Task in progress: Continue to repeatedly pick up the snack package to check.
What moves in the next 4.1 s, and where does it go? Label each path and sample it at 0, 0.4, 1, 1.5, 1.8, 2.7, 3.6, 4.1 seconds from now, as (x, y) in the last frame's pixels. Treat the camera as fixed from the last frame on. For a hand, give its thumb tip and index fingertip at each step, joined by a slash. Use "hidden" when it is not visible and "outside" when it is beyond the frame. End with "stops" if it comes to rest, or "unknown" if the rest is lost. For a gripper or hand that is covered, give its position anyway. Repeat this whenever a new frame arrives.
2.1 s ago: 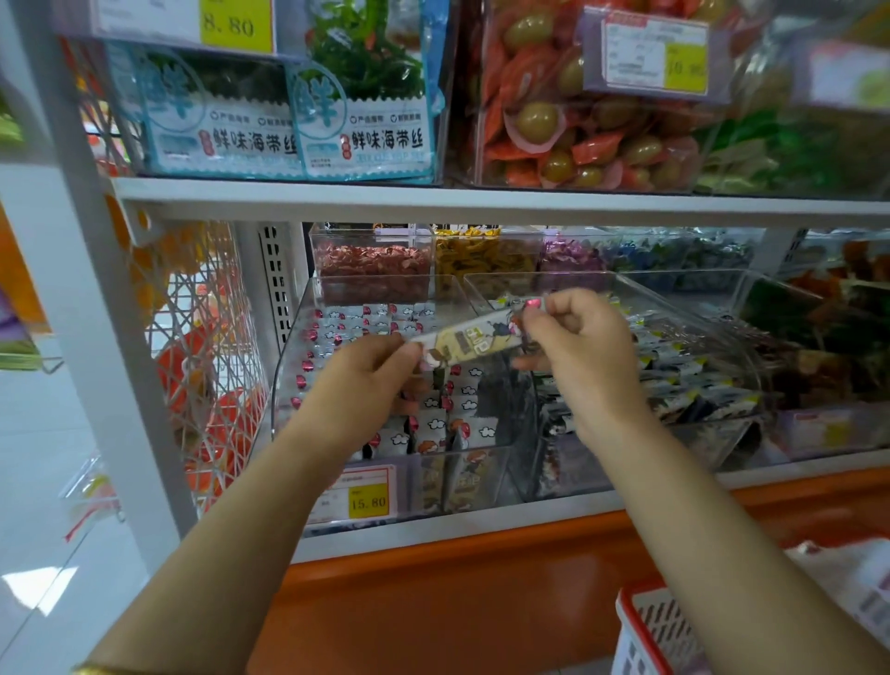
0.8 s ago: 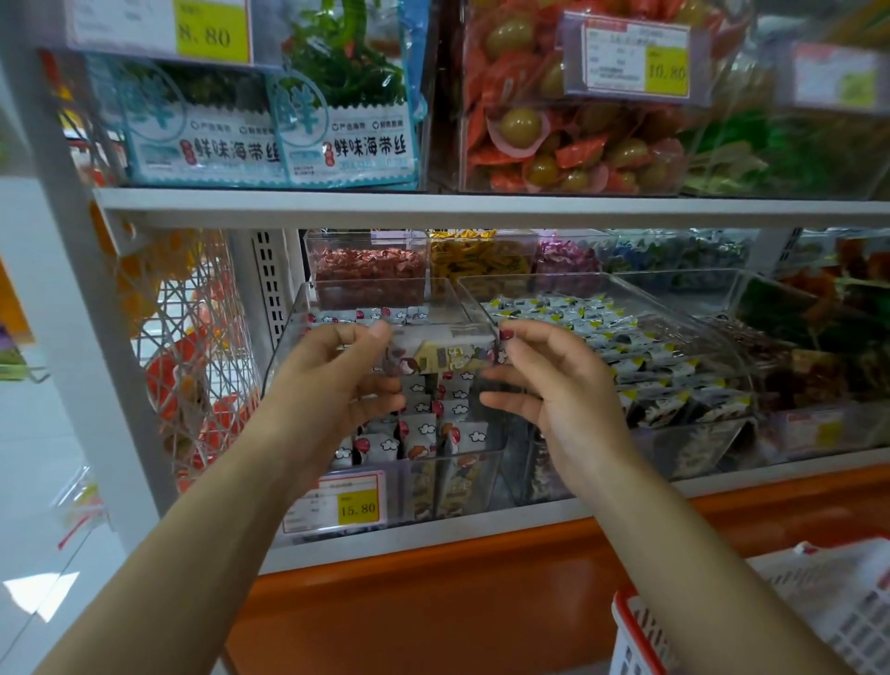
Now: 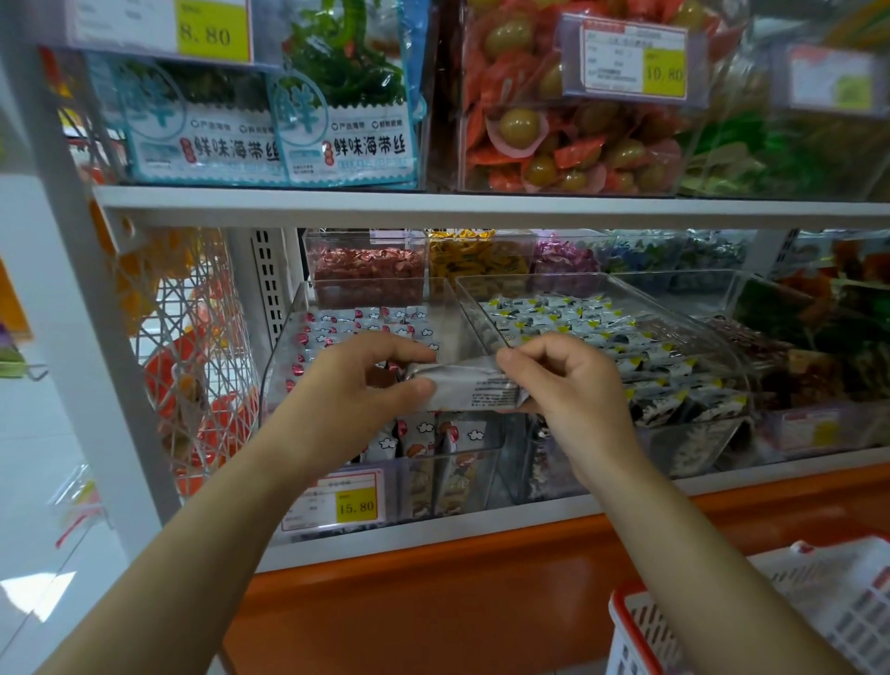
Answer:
small white and yellow snack packet: (466, 387) (461, 397) (464, 377) (531, 327) (522, 324) hidden hidden hidden
small white and yellow snack packet: hidden hidden hidden hidden hidden hidden (432, 320) (447, 356)
left hand: (429, 373)/(441, 349) (432, 371)/(424, 396) (425, 377)/(443, 367) (442, 344)/(443, 337) (444, 363)/(443, 363) (374, 374)/(386, 356) (374, 358)/(384, 339) (381, 354)/(400, 365)
right hand: (497, 351)/(499, 374) (485, 358)/(484, 370) (498, 343)/(486, 339) (535, 318)/(552, 305) (526, 313)/(547, 294) (444, 345)/(419, 358) (453, 289)/(457, 297) (499, 352)/(500, 364)

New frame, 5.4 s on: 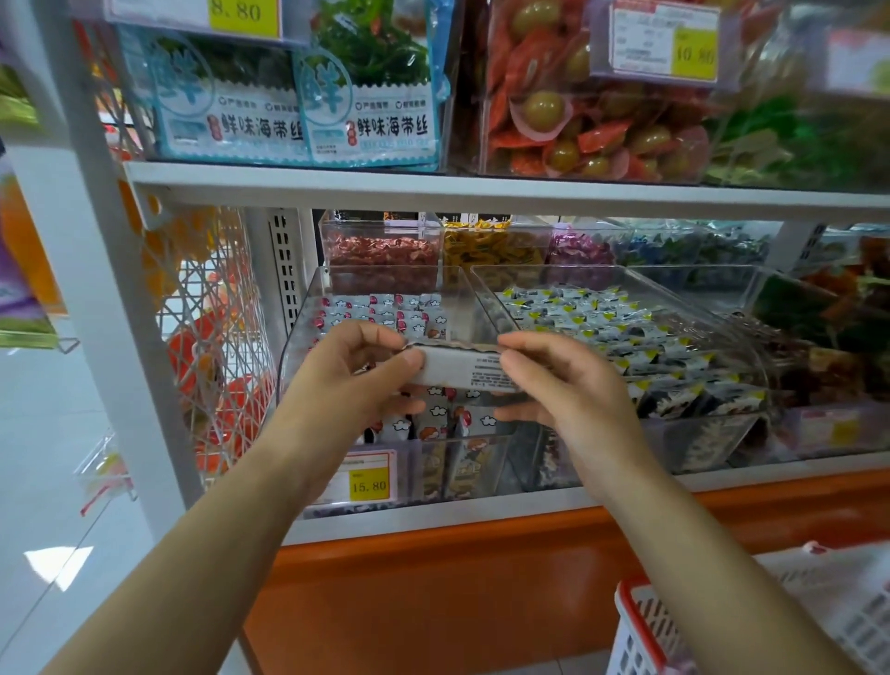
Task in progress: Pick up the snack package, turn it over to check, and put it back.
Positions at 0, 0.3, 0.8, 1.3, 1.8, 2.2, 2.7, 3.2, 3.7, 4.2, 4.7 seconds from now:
small white and yellow snack packet: (460, 367) (483, 380) (475, 392) (471, 390) (483, 354) (547, 317) (438, 320) (439, 336) hidden hidden hidden
left hand: (416, 356)/(410, 345) (443, 372)/(452, 342) (432, 365)/(428, 402) (434, 376)/(449, 363) (432, 341)/(450, 343) (471, 342)/(470, 329) (458, 359)/(454, 357) (432, 364)/(420, 345) (430, 363)/(419, 353) (415, 357)/(406, 336) (398, 323)/(390, 288)
right hand: (503, 357)/(493, 340) (517, 350)/(525, 376) (507, 354)/(502, 374) (512, 357)/(494, 383) (507, 348)/(507, 315) (559, 311)/(579, 302) (434, 319)/(445, 309) (430, 342)/(427, 326) (446, 312)/(429, 317) (440, 298)/(440, 310) (529, 265)/(529, 273)

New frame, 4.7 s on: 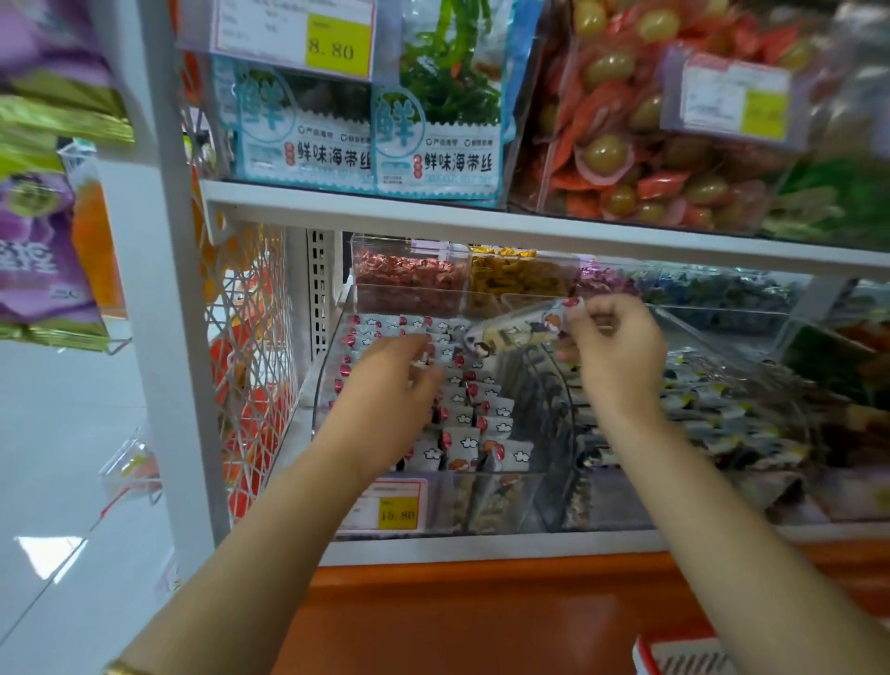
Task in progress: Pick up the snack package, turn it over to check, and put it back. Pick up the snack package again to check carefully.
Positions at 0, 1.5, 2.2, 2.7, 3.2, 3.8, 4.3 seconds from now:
small white and yellow snack packet: (517, 330) (506, 403) (505, 437) (503, 423) (519, 428) (519, 367) (480, 333)
left hand: (439, 351)/(430, 314) (458, 380)/(474, 352) (479, 391)/(451, 430) (476, 419)/(485, 384) (478, 419)/(493, 383) (462, 350)/(469, 351) (471, 386)/(454, 359)
right hand: (573, 302)/(572, 311) (547, 388)/(537, 377) (545, 391)/(535, 418) (546, 397)/(528, 419) (568, 406)/(546, 421) (541, 371)/(551, 329) (468, 329)/(475, 309)

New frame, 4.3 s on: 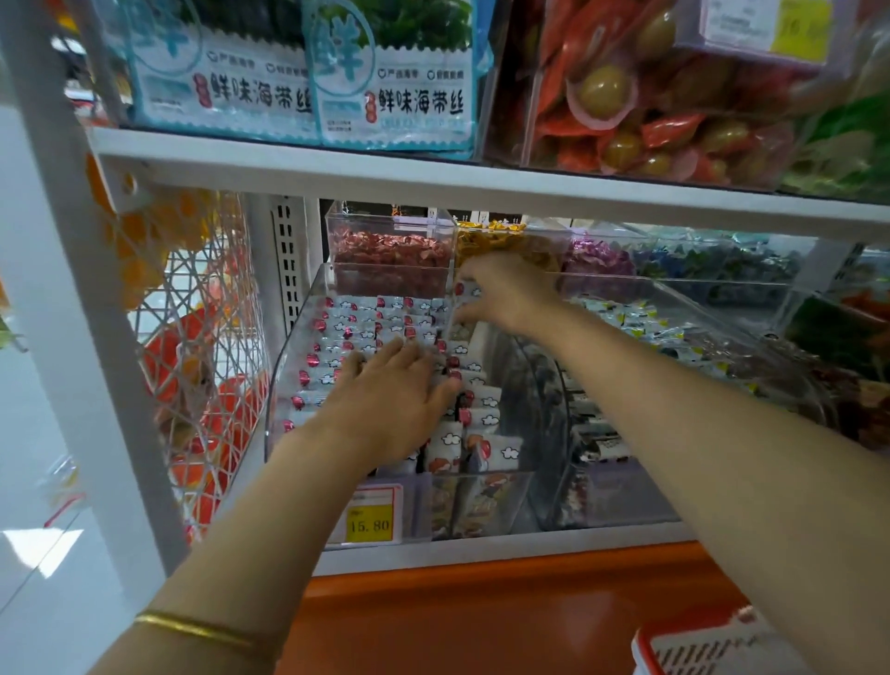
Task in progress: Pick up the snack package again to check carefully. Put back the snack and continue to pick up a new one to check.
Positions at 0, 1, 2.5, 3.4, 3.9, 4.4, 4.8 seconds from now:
small white and yellow snack packet: hidden hidden (471, 367) (478, 364) (487, 364) (488, 376) (484, 392)
left hand: (452, 373)/(434, 343) (453, 369)/(437, 343) (392, 331)/(383, 392) (384, 333)/(409, 337) (408, 351)/(418, 372) (411, 357)/(436, 334) (435, 366)/(454, 343)
right hand: (449, 310)/(457, 287) (443, 298)/(443, 302) (547, 354)/(543, 382) (558, 374)/(567, 383) (559, 354)/(544, 368) (545, 361)/(542, 361) (522, 379)/(517, 350)

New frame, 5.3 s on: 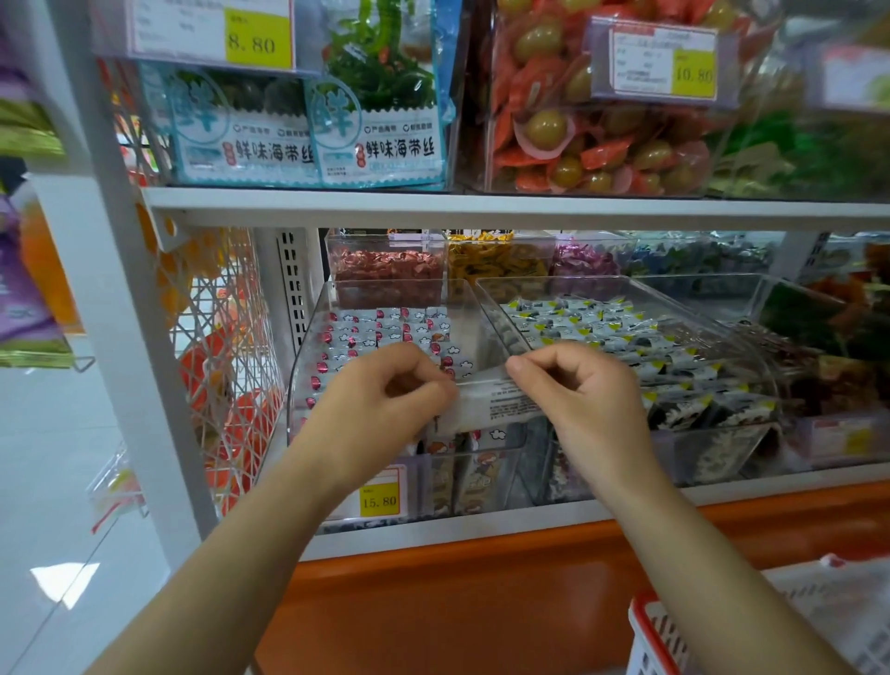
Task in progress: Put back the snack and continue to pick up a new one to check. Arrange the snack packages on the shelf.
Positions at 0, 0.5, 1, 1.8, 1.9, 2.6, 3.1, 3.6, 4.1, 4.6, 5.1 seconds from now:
small white and yellow snack packet: (485, 402) (488, 394) (472, 344) (547, 320) (546, 320) (504, 283) hidden hidden hidden hidden hidden
small white and yellow snack packet: hidden hidden hidden hidden hidden hidden hidden hidden (437, 305) (455, 343) (435, 345)
left hand: (450, 382)/(451, 394) (450, 368)/(463, 367) (446, 353)/(460, 354) unknown
right hand: (506, 360)/(500, 374) (515, 354)/(507, 377) (496, 348)/(505, 300) (564, 311)/(570, 326) (562, 309)/(563, 323) (504, 278)/(514, 279) (429, 329)/(439, 330) (436, 298)/(436, 290) (448, 276)/(450, 276) (503, 306)/(501, 319) (503, 328)/(494, 346)

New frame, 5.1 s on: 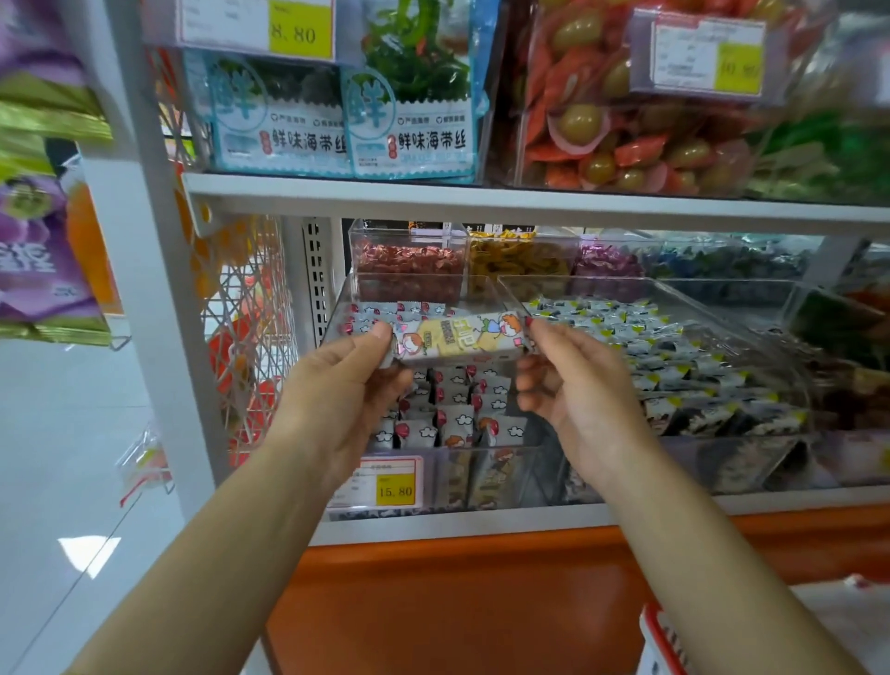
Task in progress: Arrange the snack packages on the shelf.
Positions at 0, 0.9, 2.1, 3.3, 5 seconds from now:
small white and yellow snack packet: (459, 338) (496, 350) (490, 385) (577, 308) hidden
left hand: (389, 323)/(392, 356) (422, 344)/(439, 351) (446, 347)/(455, 370) (486, 320)/(469, 319) (470, 341)/(458, 322)
right hand: (527, 325)/(517, 342) (561, 333)/(542, 325) (525, 347)/(518, 365) (592, 303)/(611, 293) (464, 310)/(463, 296)

